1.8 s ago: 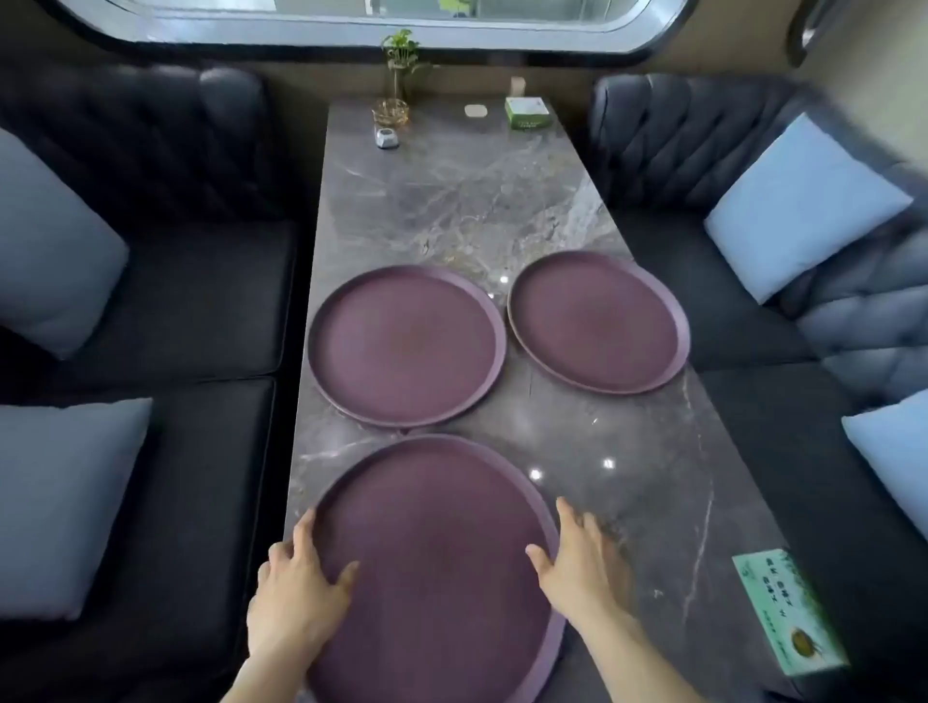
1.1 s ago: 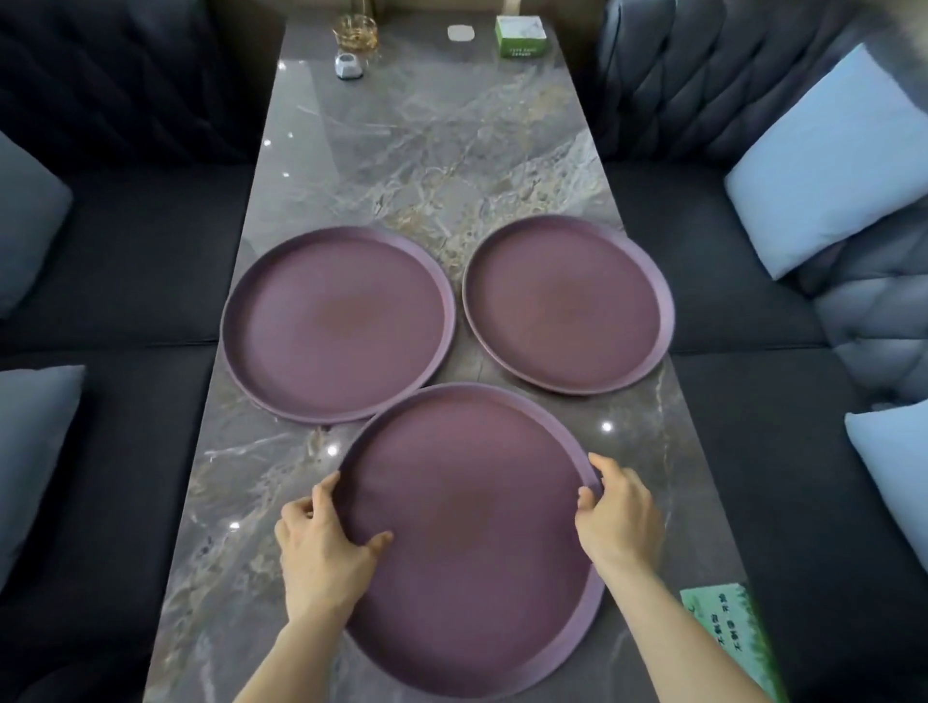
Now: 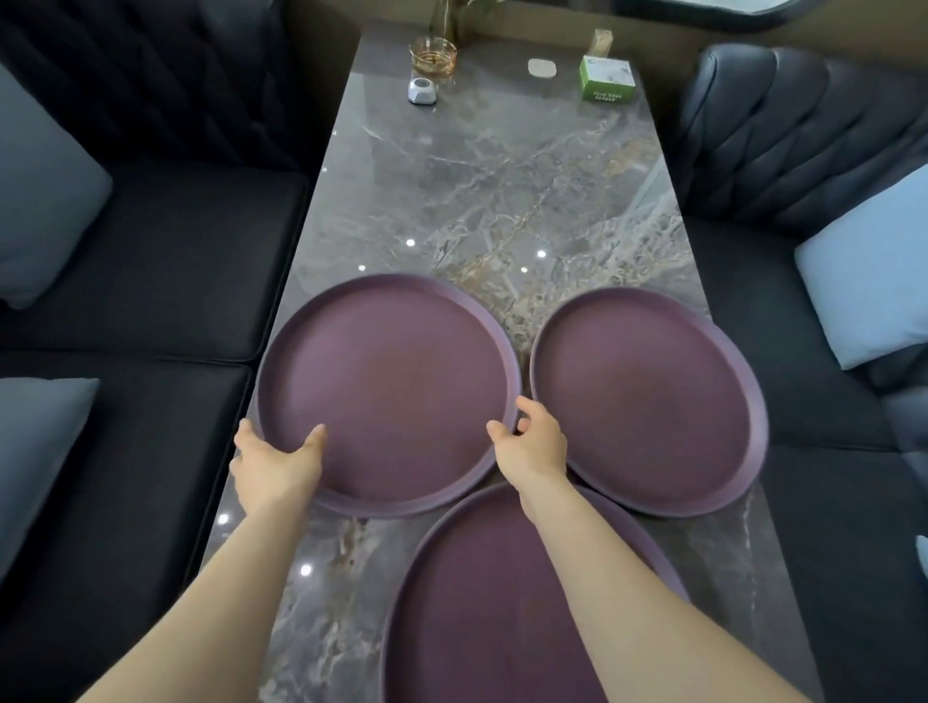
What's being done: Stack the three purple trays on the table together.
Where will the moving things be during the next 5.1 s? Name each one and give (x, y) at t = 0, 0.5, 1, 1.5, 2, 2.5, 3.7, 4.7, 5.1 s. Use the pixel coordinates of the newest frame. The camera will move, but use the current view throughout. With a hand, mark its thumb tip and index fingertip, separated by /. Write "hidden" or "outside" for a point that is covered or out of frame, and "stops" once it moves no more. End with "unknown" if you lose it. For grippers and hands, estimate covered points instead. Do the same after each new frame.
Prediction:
round purple tray: (389, 393) (410, 406) (509, 581) (526, 622) (520, 636) (509, 611) stops
round purple tray: (648, 400) (648, 400) (648, 400) (648, 400) (648, 400) (648, 400) (651, 403) (587, 561) (557, 665)
left hand: (320, 427)/(247, 424) (271, 410)/(257, 412) (389, 548)/(370, 557) (411, 610)/(379, 644) (398, 606)/(395, 613) (519, 672)/(484, 553) (585, 379)/(517, 347) (472, 497)/(440, 483) (416, 601)/(396, 603)
right hand: (491, 424)/(520, 398) (542, 448)/(531, 414) (680, 654)/(680, 612) (714, 673)/(729, 692) (717, 686)/outside (680, 683)/(706, 609) (750, 434)/(785, 415) (733, 567)/(738, 536) (705, 653)/(717, 631)

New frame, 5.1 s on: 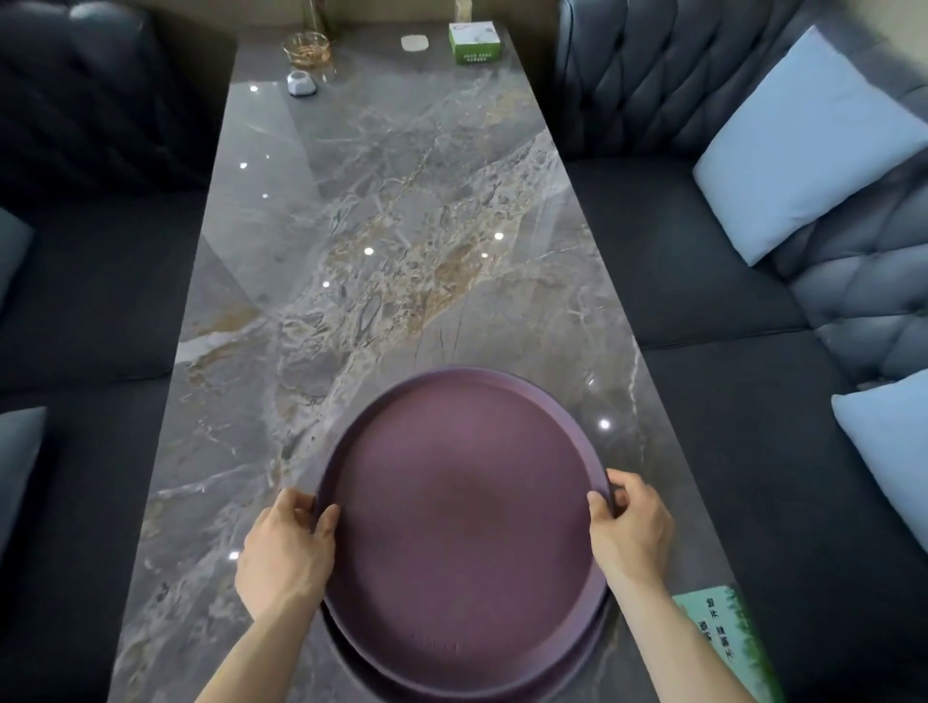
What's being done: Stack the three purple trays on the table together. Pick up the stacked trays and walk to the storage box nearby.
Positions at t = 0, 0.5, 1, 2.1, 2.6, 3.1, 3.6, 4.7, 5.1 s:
round purple tray: (464, 530) (462, 551) (463, 542) (449, 480) (450, 482) (452, 483) (448, 483) (366, 465) (505, 629)
left hand: (331, 503)/(315, 508) (325, 530)/(311, 520) (424, 541)/(385, 477) (323, 409)/(324, 406) (321, 415)/(320, 418) (373, 426)/(330, 391) (352, 443)/(306, 454) (135, 354)/(78, 246) (134, 307)/(93, 119)
right hand: (594, 497)/(603, 478) (600, 516)/(605, 497) (536, 530)/(566, 479) (564, 411)/(564, 404) (570, 417)/(566, 407) (563, 415)/(567, 411) (542, 458)/(582, 442) (720, 404)/(659, 380) outside

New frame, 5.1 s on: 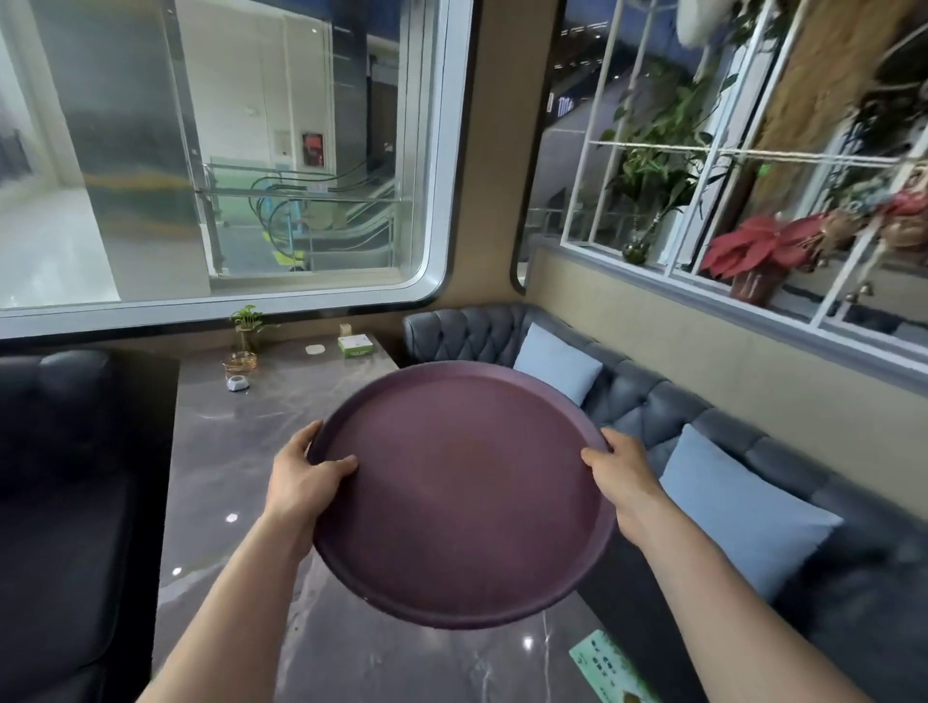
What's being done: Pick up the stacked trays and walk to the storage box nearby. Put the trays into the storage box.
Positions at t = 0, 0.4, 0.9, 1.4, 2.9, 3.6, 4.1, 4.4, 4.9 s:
round purple tray: (461, 493) (625, 530) outside hidden hidden hidden hidden hidden hidden
left hand: (355, 462)/(325, 422) (524, 470)/(491, 424) outside/(908, 567) unknown
right hand: (592, 455)/(570, 446) (751, 512)/(766, 501) outside unknown

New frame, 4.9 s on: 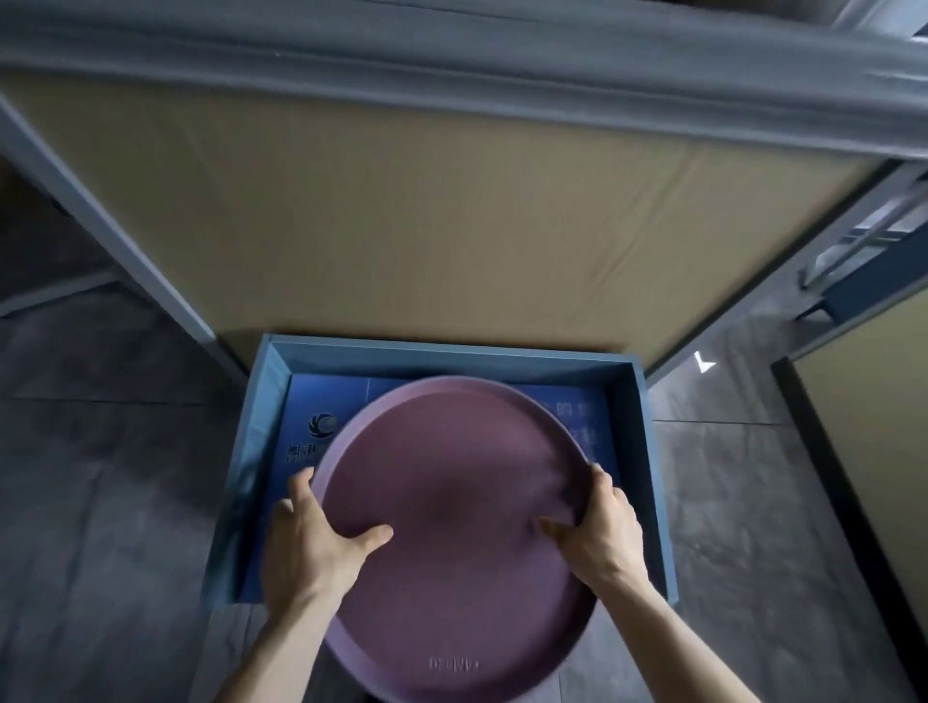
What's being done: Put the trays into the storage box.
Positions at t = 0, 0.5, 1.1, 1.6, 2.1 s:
left hand: (395, 531)/(308, 475) (410, 527)/(323, 474) (409, 524)/(328, 471) (466, 578)/(413, 464) (464, 570)/(416, 460)
right hand: (534, 522)/(595, 467) (546, 515)/(614, 464) (549, 510)/(612, 458) (472, 596)/(525, 479) (471, 595)/(524, 474)

